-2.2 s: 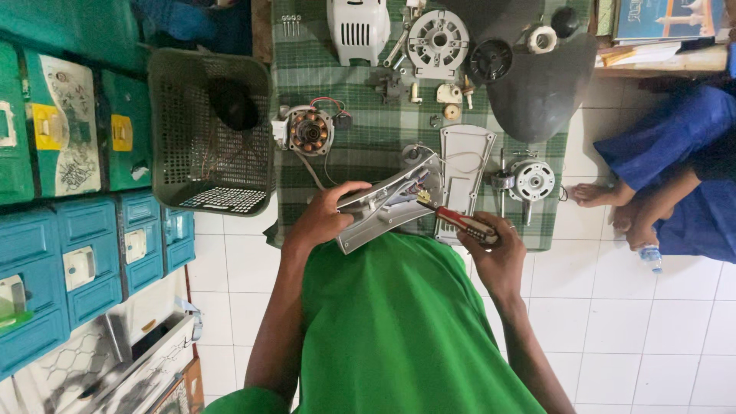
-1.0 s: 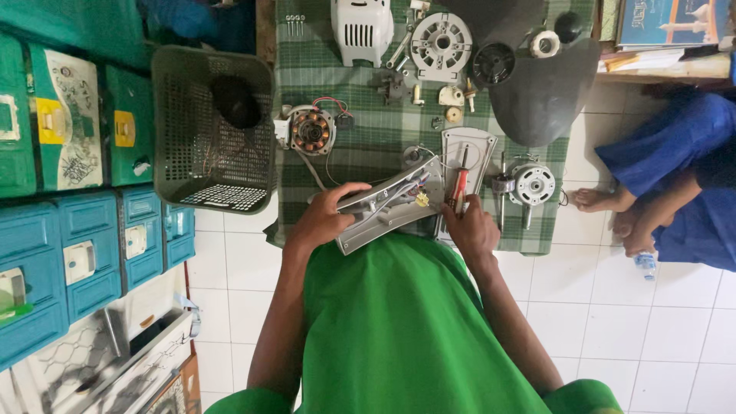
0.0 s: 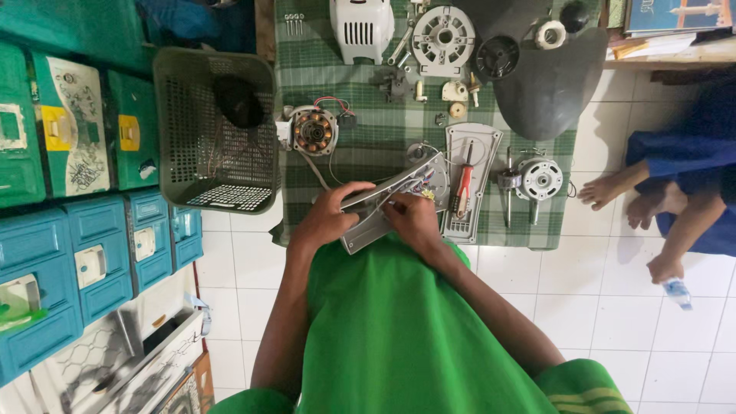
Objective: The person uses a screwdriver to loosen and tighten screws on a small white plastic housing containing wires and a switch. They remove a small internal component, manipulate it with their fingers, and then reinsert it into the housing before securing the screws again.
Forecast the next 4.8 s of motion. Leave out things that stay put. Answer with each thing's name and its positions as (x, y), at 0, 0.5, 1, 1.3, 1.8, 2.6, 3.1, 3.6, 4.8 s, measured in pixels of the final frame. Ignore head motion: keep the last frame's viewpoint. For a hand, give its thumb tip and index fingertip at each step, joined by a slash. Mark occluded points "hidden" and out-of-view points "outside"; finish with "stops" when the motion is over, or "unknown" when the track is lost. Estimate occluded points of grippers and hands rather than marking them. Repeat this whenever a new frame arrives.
small white plastic clip: (393, 209) (395, 209) (413, 220) (409, 221) (403, 222) (386, 206) (385, 202) (386, 204) hidden
left hand: (353, 219)/(372, 189) (355, 218)/(373, 187) (364, 213)/(366, 185) (399, 233)/(389, 197) (406, 235)/(400, 212) (391, 217)/(385, 197) (390, 217)/(386, 194) (390, 216)/(386, 193) (362, 180)/(372, 171)
right hand: (385, 207)/(384, 200) (390, 211)/(390, 206) (418, 219)/(415, 218) (417, 219)/(410, 220) (410, 223)/(404, 223) (534, 162)/(530, 158) (526, 168)/(521, 166) (392, 203)/(384, 208) (505, 179)/(502, 174)

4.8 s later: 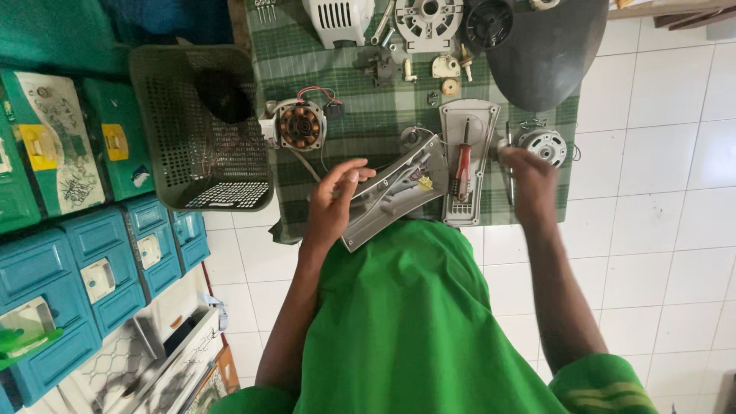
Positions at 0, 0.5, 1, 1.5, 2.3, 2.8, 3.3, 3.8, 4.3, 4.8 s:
yellow rotary switch with wires: (424, 183) (424, 183) (424, 183) (424, 183) hidden hidden hidden (427, 231) (412, 236) (392, 244)
left hand: (355, 174)/(364, 162) (359, 173)/(365, 161) (360, 170)/(366, 159) (353, 164)/(366, 156) (357, 173)/(371, 156) (358, 171)/(371, 154) (358, 166)/(364, 147) (358, 169)/(362, 147) (355, 165)/(360, 150) (336, 186)/(321, 169)
right hand: (507, 155)/(505, 149) (560, 129)/(561, 127) (565, 130)/(568, 129) (457, 169)/(455, 160) (411, 184)/(410, 172) (405, 211)/(400, 201) (390, 241)/(389, 220) (441, 235)/(435, 203) (439, 213)/(429, 198) (417, 222)/(408, 205)

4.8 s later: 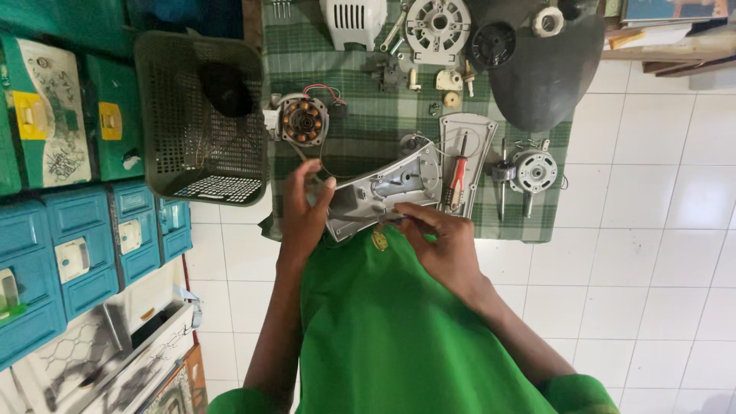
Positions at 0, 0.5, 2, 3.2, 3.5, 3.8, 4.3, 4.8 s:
grey-white plastic fan housing: (382, 191) (381, 202) (382, 170) (401, 181) (394, 159) (388, 158) stops
yellow rotary switch with wires: (379, 240) (376, 256) (363, 230) stops
left hand: (330, 182)/(318, 165) (345, 221)/(330, 194) (317, 230)/(300, 174) (384, 159)/(386, 138) (377, 123)/(380, 114) (375, 125)/(374, 119) (370, 123)/(371, 127) (373, 128)/(373, 128)
right hand: (405, 222)/(398, 204) (392, 249)/(387, 236) (359, 198)/(362, 173) (439, 148)/(442, 132) (424, 140)/(420, 138) (421, 131)/(418, 135) (415, 132)/(414, 131) (396, 132)/(410, 123)

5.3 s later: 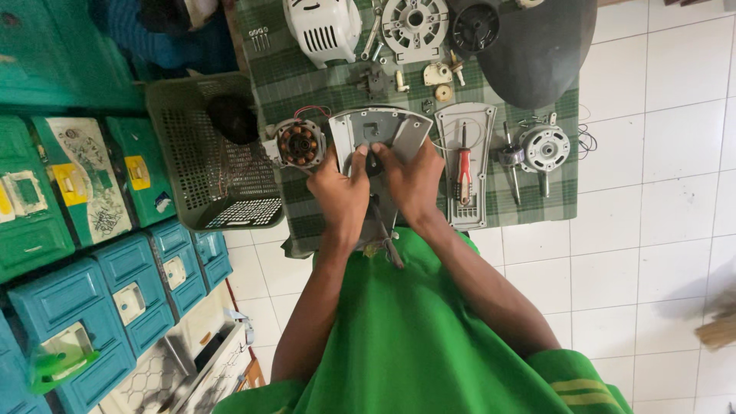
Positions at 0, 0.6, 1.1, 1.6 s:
left hand: (361, 147)/(352, 138) (356, 153)/(346, 142) (350, 151)/(338, 143) (357, 148)/(352, 143)
right hand: (378, 146)/(396, 139) (369, 149)/(377, 144) (365, 149)/(371, 149) (372, 144)/(378, 148)

